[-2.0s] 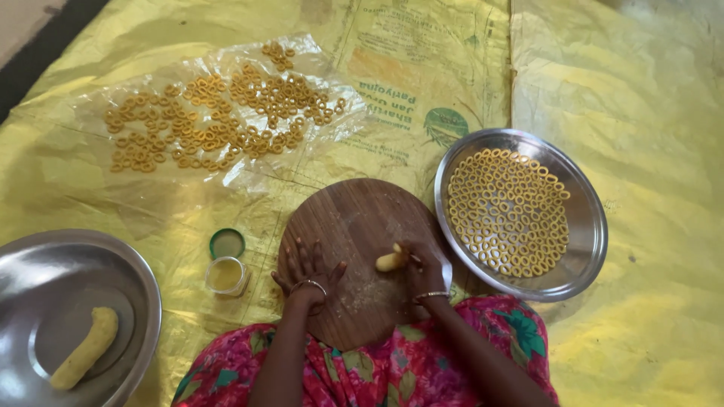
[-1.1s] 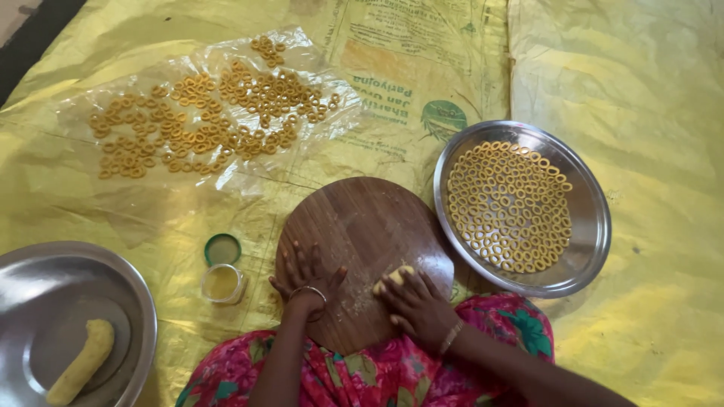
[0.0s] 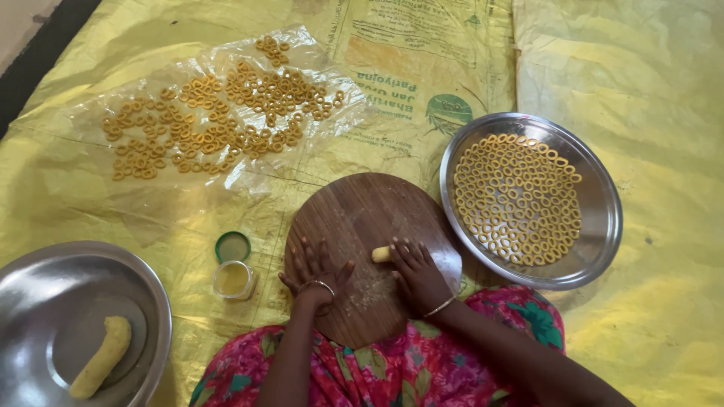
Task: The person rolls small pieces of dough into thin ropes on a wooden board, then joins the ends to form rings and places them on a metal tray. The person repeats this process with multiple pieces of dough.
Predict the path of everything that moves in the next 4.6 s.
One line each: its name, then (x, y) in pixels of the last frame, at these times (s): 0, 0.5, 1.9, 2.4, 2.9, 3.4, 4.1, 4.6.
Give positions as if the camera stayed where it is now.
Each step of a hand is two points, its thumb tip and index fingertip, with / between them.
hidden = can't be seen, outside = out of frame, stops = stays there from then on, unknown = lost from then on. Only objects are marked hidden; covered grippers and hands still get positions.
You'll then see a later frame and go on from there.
small yellow dough roll: (387, 254) hidden (388, 248) (383, 249) (378, 249) (373, 223) (376, 223) (378, 255)
left hand: (354, 265)/(321, 239) (351, 267)/(319, 242) (348, 267)/(315, 240) (350, 267)/(316, 240) (369, 269)/(342, 242) (410, 222)/(383, 185) (417, 224)/(392, 187) (404, 291)/(386, 249)
right hand: (398, 274)/(395, 247) (334, 229)/(331, 199) (406, 275)/(392, 252) (339, 195)/(346, 168) (441, 226)/(429, 220) (444, 217)/(439, 207) stops

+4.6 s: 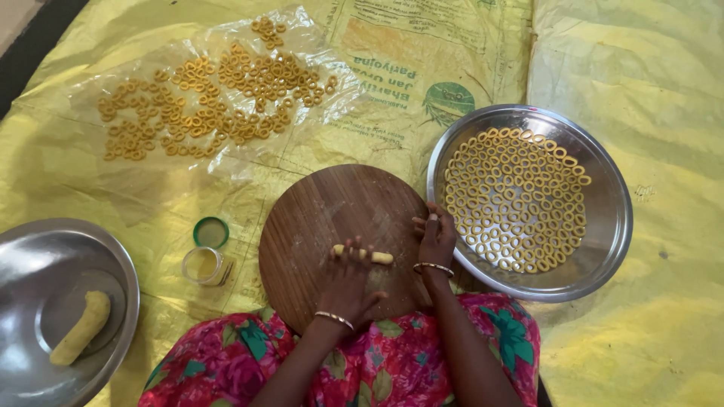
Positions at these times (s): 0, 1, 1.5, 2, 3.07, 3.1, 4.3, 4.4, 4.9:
small yellow dough roll: (362, 254) (367, 255) (368, 242) (360, 239) (392, 222) (392, 222) hidden hidden hidden
left hand: (387, 294)/(372, 248) (362, 264)/(359, 243) (364, 246)/(355, 240) (372, 244)/(357, 235) (362, 201)/(354, 171) (363, 204)/(352, 169) (333, 302)/(294, 250) stops
right hand: (433, 215)/(430, 204) (376, 251)/(371, 238) (372, 255)/(367, 232) (367, 248)/(363, 230) (399, 216)/(389, 209) (398, 216)/(389, 210) (337, 224)/(356, 191) (342, 280)/(352, 242) (304, 214)/(301, 182)

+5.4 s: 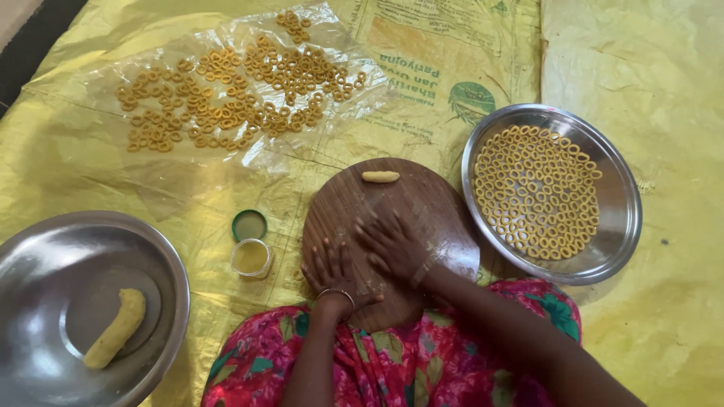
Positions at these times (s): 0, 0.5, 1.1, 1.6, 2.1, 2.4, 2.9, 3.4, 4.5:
small yellow dough roll: hidden (405, 255) (408, 260) (411, 264) (419, 241) (403, 230) (400, 241) (398, 251) (415, 224)
right hand: (370, 257)/(359, 228) (379, 290)/(368, 265) (405, 221)/(422, 190) (388, 296)/(398, 262) (378, 238)/(391, 209) (404, 238)/(402, 229) (393, 199)/(408, 171) (394, 268)/(396, 234) (402, 224)/(420, 191)

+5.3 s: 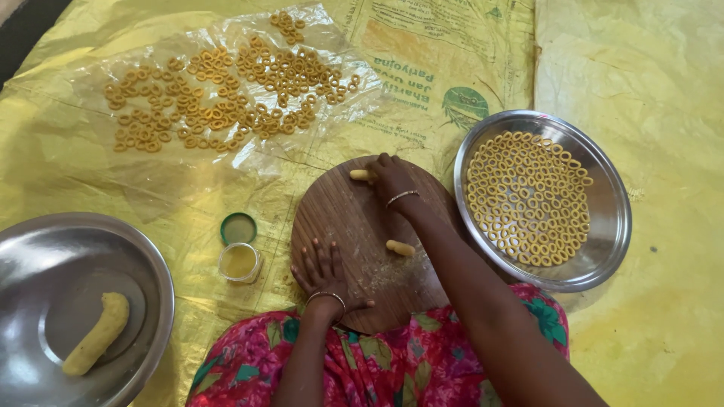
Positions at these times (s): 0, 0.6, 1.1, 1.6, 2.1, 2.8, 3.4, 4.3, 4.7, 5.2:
small yellow dough roll: (399, 248) (399, 248) (391, 246) hidden hidden (369, 249) (370, 245) (408, 258) (405, 247) (403, 233)
small yellow dough roll: (365, 174) (375, 162) stops
right hand: (374, 180)/(367, 165) (389, 175)/(386, 156) (392, 251)/(389, 228) (346, 208)/(347, 174) (364, 255)/(353, 226) (368, 253)/(367, 220) (378, 261)/(373, 245) (388, 288)/(395, 254) (381, 187)/(398, 157) (412, 230)/(409, 221)

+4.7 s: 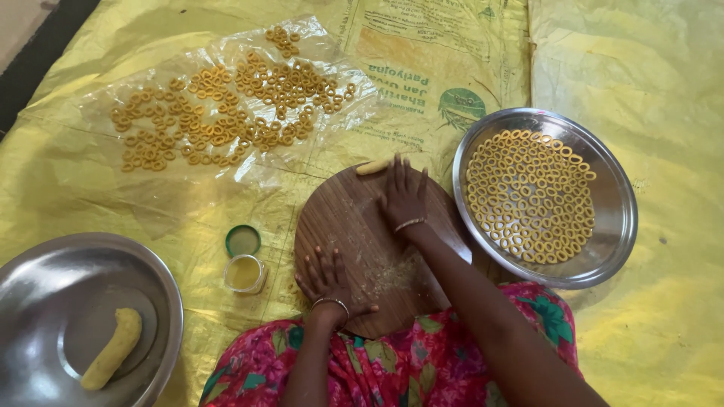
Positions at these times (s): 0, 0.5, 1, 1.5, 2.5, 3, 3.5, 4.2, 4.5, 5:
right hand: (378, 193)/(392, 163) (410, 234)/(406, 225) (368, 215)/(379, 182) (380, 270)/(371, 235) (407, 267)/(405, 240) (386, 280)/(393, 243) (362, 218)/(368, 184) (421, 259)/(412, 244) (393, 231)/(402, 198) (387, 305)/(394, 266)

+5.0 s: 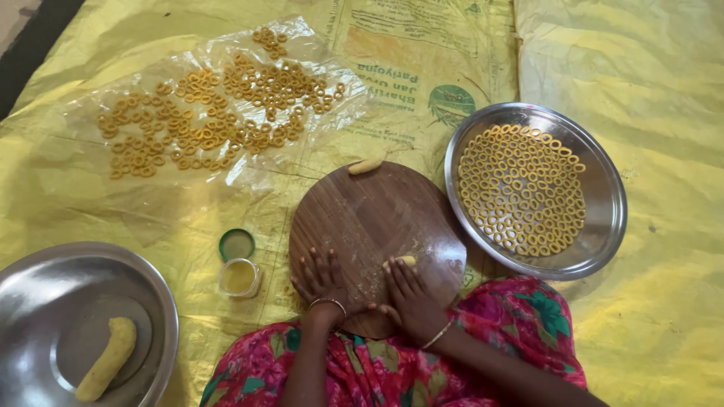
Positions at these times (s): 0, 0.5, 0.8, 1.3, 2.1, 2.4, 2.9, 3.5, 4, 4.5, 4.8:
small yellow dough roll: (400, 262) (391, 256) (385, 252) (375, 237) (379, 250) (351, 226) (357, 254) hidden hidden (384, 246) (382, 251)
right hand: (381, 303)/(387, 264) (360, 263)/(364, 229) (397, 276)/(400, 244) (368, 257)/(379, 218) (365, 291)/(372, 250) (341, 227)/(350, 194) (364, 268)/(359, 253) (358, 228)/(368, 190) (381, 285)/(377, 249) (372, 266)/(370, 233) (435, 230)/(424, 223)

